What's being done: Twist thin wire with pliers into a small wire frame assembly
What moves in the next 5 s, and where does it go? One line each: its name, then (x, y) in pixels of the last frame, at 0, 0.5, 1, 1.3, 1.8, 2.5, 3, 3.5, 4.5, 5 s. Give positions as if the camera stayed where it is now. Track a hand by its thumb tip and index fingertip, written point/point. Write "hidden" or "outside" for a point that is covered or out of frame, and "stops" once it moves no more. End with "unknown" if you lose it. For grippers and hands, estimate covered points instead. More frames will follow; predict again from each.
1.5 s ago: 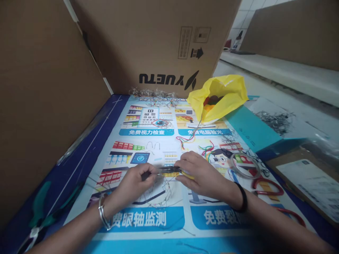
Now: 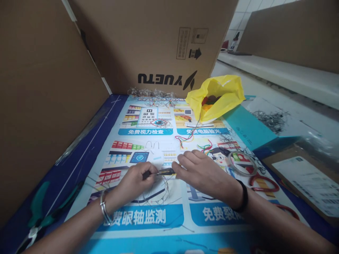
right hand: (179, 172)/(175, 167) (178, 172)/(172, 167) (177, 171)/(173, 167) (177, 172)/(176, 169) (175, 175)/(179, 169) (174, 181)/(175, 172) (177, 173)/(176, 169) (176, 173)/(177, 169) (177, 170)/(177, 166) (180, 168)/(177, 166)

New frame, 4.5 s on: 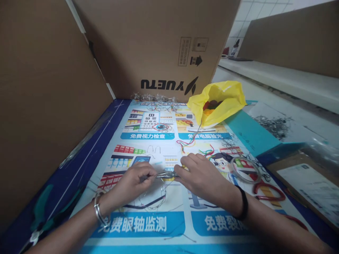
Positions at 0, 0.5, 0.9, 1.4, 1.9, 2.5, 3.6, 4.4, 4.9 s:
right hand: (178, 176)/(179, 172) (181, 174)/(178, 171) (180, 175)/(178, 171) (177, 176)/(180, 173) (179, 175)/(179, 173) (175, 181)/(179, 177) (170, 180)/(174, 176) (173, 184)/(176, 177) (172, 183)/(176, 177)

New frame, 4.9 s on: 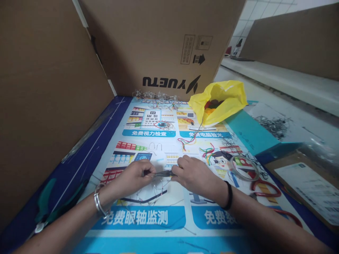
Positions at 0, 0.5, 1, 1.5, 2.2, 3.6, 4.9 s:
yellow-handled needle-nose pliers: (171, 173) (173, 166) (175, 167) (173, 166) (171, 171) stops
thin wire frame assembly: (151, 188) (151, 181) (149, 179) (148, 179) (151, 183) stops
left hand: (151, 174)/(155, 179) (151, 167)/(154, 172) (149, 163)/(152, 167) (150, 166)/(153, 169) (149, 168)/(152, 170) (150, 168)/(153, 170) (154, 170)/(156, 172)
right hand: (173, 179)/(177, 173) (174, 173)/(177, 169) (177, 172)/(176, 167) (175, 172)/(174, 166) (173, 175)/(174, 170) stops

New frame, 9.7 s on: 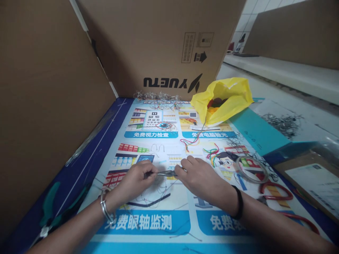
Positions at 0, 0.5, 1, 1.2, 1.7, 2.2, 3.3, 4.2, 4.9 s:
yellow-handled needle-nose pliers: (173, 173) (173, 173) (178, 163) (178, 159) (164, 154) (163, 155) (167, 160) (162, 159) (171, 165)
thin wire frame assembly: (154, 187) (154, 187) (148, 181) (145, 179) (143, 180) (142, 181) (142, 180) (140, 182) (141, 188)
left hand: (155, 173)/(156, 180) (154, 173)/(156, 179) (149, 168)/(152, 172) (145, 165)/(148, 169) (145, 168)/(147, 169) (141, 172)/(145, 169) (144, 163)/(146, 166) (143, 164)/(144, 170) (143, 166)/(140, 175)
right hand: (181, 173)/(180, 173) (182, 173)/(181, 174) (180, 170)/(183, 166) (177, 165)/(182, 161) (162, 160)/(168, 154) (163, 160)/(167, 156) (167, 167)/(171, 162) (161, 164)/(165, 160) (170, 170)/(173, 164)

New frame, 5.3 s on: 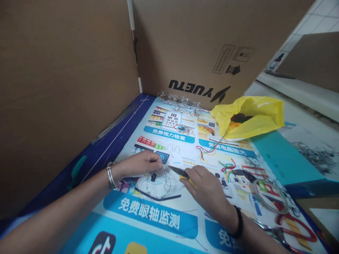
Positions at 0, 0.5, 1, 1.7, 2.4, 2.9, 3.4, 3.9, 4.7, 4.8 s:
yellow-handled needle-nose pliers: (184, 174) (184, 173) (184, 166) (182, 163) (184, 163) (182, 163) (182, 165) (182, 166) (182, 170) (182, 170)
thin wire frame assembly: (158, 183) (158, 184) (160, 178) (160, 177) (161, 177) (161, 176) (162, 177) (161, 177) (162, 180) (162, 180)
left hand: (164, 166)/(160, 172) (160, 170)/(158, 175) (163, 158)/(159, 166) (162, 156)/(161, 162) (163, 157)/(161, 163) (165, 155)/(165, 158) (168, 156)/(167, 160) (164, 162)/(166, 158) (164, 162)/(161, 168) (164, 162)/(160, 168)
right hand: (183, 177)/(185, 174) (183, 178)/(185, 174) (182, 170)/(185, 167) (180, 168)/(183, 165) (181, 166)/(184, 163) (180, 168)/(184, 165) (178, 172)/(182, 167) (179, 171)/(182, 168) (181, 175)/(183, 172) (180, 175)/(183, 172)

